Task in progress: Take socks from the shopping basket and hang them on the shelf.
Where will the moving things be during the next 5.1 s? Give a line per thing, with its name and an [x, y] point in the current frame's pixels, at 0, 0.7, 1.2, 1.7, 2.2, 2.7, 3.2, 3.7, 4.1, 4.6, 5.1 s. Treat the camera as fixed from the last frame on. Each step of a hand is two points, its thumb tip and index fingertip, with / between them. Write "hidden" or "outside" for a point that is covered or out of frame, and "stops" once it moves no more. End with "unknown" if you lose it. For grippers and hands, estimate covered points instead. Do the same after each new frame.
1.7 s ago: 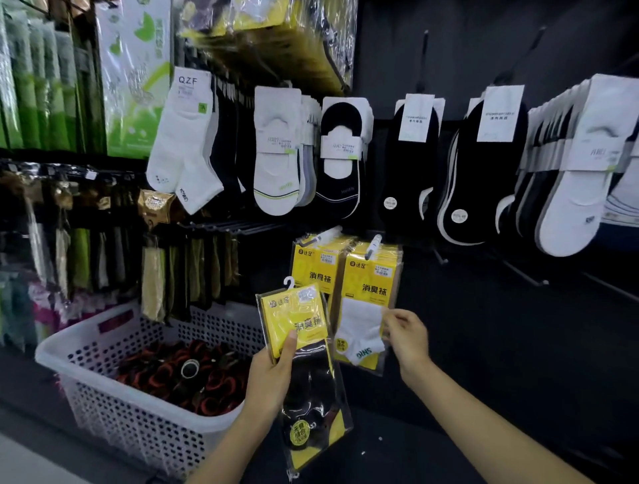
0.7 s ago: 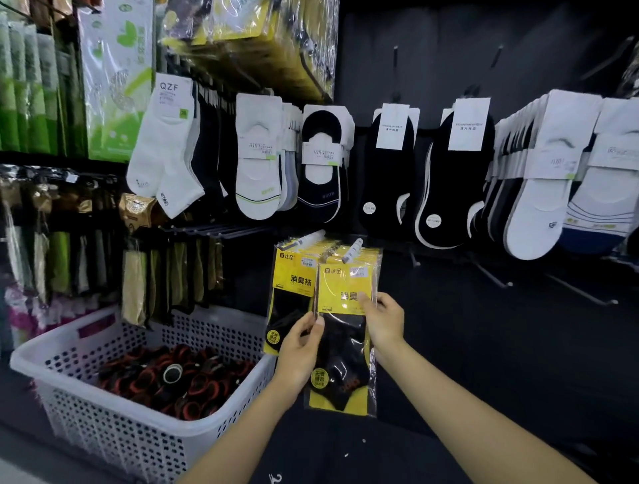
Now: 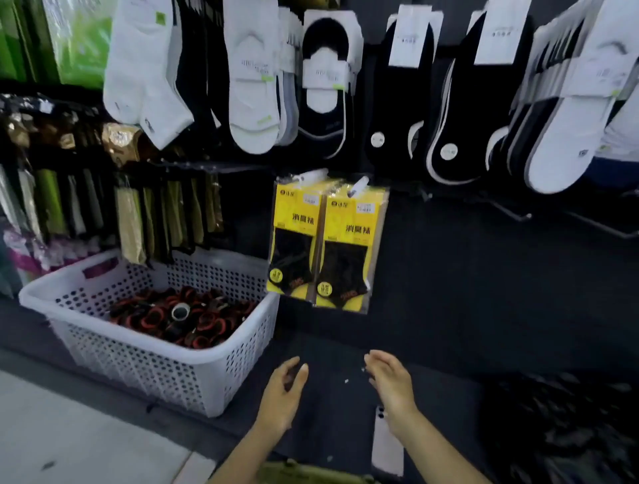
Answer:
white sock pack with red logo: hidden outside outside outside [380, 402] [315, 344] [292, 277] [287, 247] [281, 229] hidden hidden
gray sock pack: hidden hidden hidden hidden hidden [252, 307] [208, 299] [183, 291] [240, 305] [288, 278] [285, 254]
black sock pack: hidden hidden hidden hidden hidden [191, 355] [69, 242] [41, 227] [63, 242] [137, 280] [119, 273]
left hand: [307, 367]/[302, 358] outside outside outside [367, 435]/[374, 420] [276, 324]/[237, 329] [196, 272]/[186, 274] [167, 265]/[153, 271] [222, 271]/[208, 274] [180, 261]/[188, 271] [164, 262]/[165, 260]
right hand: [365, 357]/[366, 354] outside outside outside [444, 426]/[425, 425] [341, 324]/[353, 306] [315, 240]/[313, 248] [305, 253]/[304, 255] [259, 253]/[264, 257] [308, 238]/[303, 245] [301, 248]/[303, 252]

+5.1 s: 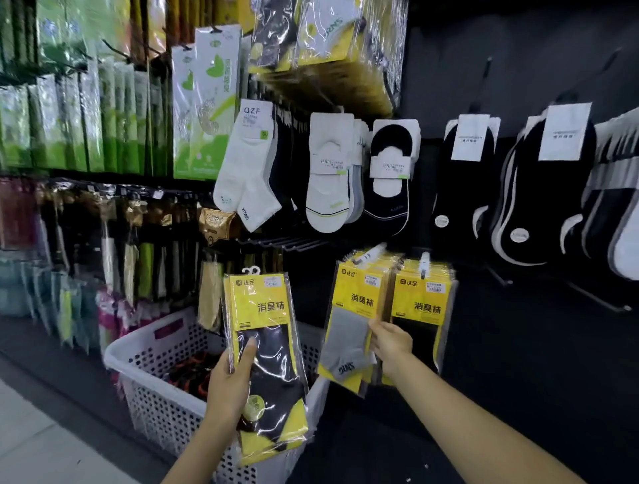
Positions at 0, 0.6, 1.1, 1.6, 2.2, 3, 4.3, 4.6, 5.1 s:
gray sock pack: [352, 327] [378, 299] hidden hidden hidden hidden hidden hidden hidden
black sock pack: [266, 364] [338, 380] [368, 355] [352, 327] [362, 321] stops
black sock pack: hidden hidden [292, 374] [272, 378] [382, 405] [418, 338] hidden hidden hidden
black sock pack with red logo: hidden hidden [259, 316] [234, 315] [347, 345] [356, 366] [427, 349] [430, 337] [430, 337]
left hand: [255, 337]/[250, 332] [329, 357]/[321, 356] [276, 342]/[278, 358] [251, 340]/[237, 340] [357, 357]/[359, 374] [335, 345]/[335, 366] [392, 369]/[382, 358] outside outside
right hand: [369, 323]/[370, 326] [349, 340]/[351, 346] [389, 323]/[381, 319] [368, 328]/[366, 335] [397, 352]/[399, 364] [444, 331]/[450, 336] [446, 367]/[448, 367] outside outside

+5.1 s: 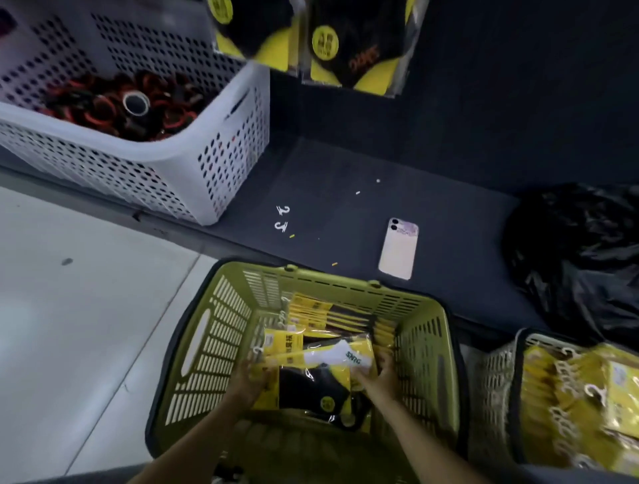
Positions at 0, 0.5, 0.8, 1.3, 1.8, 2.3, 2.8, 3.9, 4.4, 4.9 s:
black sock pack: [308, 387] [298, 401] [311, 374] [266, 307] [331, 174] outside outside outside hidden hidden
white sock pack with green logo: [324, 352] [318, 371] [330, 333] [355, 272] [260, 198] [94, 69] outside outside outside outside
black sock pack: hidden [283, 347] [293, 311] [275, 246] [236, 105] outside outside outside outside [220, 29]
left hand: [273, 370]/[271, 364] [283, 381]/[262, 359] [301, 346]/[277, 338] [273, 268]/[303, 258] [336, 153]/[298, 110] outside outside outside outside outside
right hand: [349, 371]/[372, 353] [323, 388]/[339, 380] [339, 347]/[342, 345] [372, 297]/[365, 278] [377, 90]/[406, 53] outside outside outside outside outside

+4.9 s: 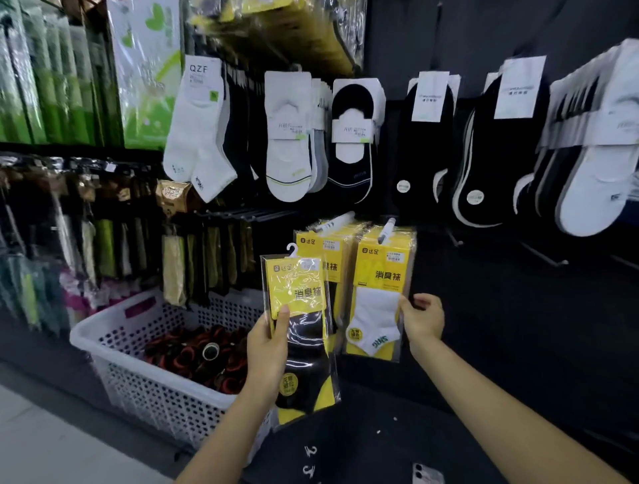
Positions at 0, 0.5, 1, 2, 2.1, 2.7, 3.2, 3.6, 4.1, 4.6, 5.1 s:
white sock pack with green logo: [377, 301] [386, 251] hidden hidden hidden hidden hidden hidden hidden hidden hidden
black sock pack: [300, 337] [374, 342] [384, 320] [381, 293] [381, 293] [381, 293] [381, 293] [381, 293] [381, 293] hidden hidden
gray sock pack: outside outside outside outside outside outside outside [360, 445] [375, 414] [386, 333] [374, 307]
black sock pack with yellow logo: hidden hidden hidden hidden hidden outside [370, 481] [385, 395] [310, 353] [290, 353] [295, 355]
black sock pack: hidden hidden hidden hidden hidden outside outside [311, 447] [283, 344] [231, 307] [245, 307]
left hand: [286, 304]/[290, 323] [358, 308]/[362, 309] [361, 306]/[353, 295] outside outside outside outside [352, 451]/[349, 428] [370, 406]/[351, 387] [263, 317]/[260, 337] [275, 316]/[266, 347]
right hand: [402, 297]/[412, 298] [391, 316]/[387, 323] [397, 293]/[398, 299] outside outside outside outside [418, 470]/[413, 453] [384, 376]/[393, 367] [406, 297]/[403, 299] [400, 308]/[406, 313]

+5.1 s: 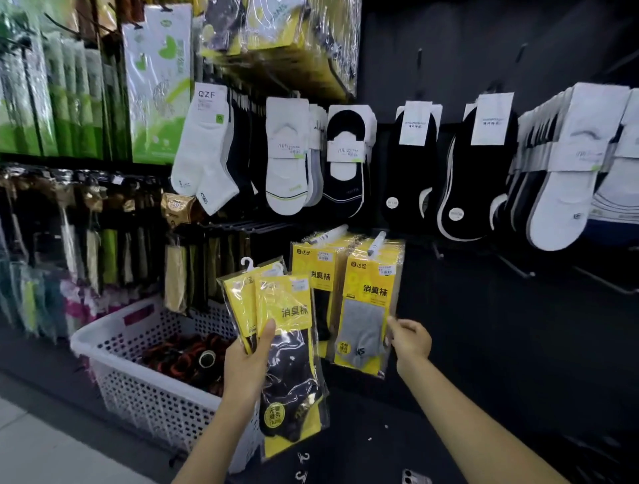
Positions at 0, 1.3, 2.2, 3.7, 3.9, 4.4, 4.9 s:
black sock pack with yellow logo: [290, 361] [364, 326] [358, 340] stops
black sock pack: [243, 314] [282, 342] [466, 358] [441, 310] stops
left hand: [272, 320]/[264, 349] [271, 303]/[272, 341] [429, 323]/[421, 310] outside outside outside outside
right hand: [389, 315]/[394, 321] [388, 295]/[395, 299] [473, 324]/[471, 322] outside outside outside outside

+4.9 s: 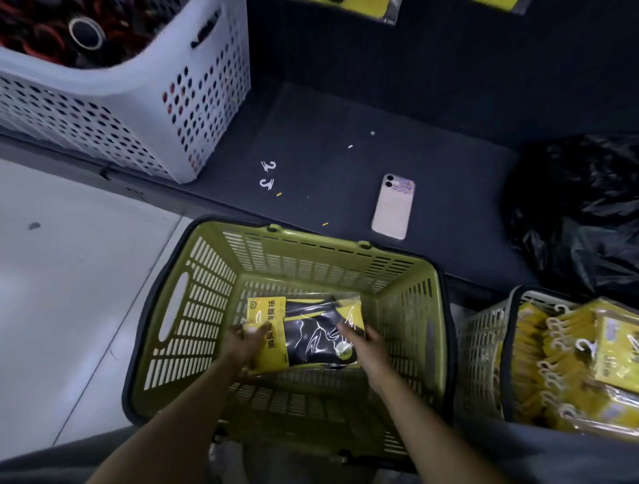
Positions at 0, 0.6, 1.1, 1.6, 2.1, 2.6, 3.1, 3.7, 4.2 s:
left hand: [272, 327]/[265, 329] [313, 195]/[311, 179] outside unknown
right hand: [338, 325]/[347, 327] [405, 233]/[392, 209] unknown

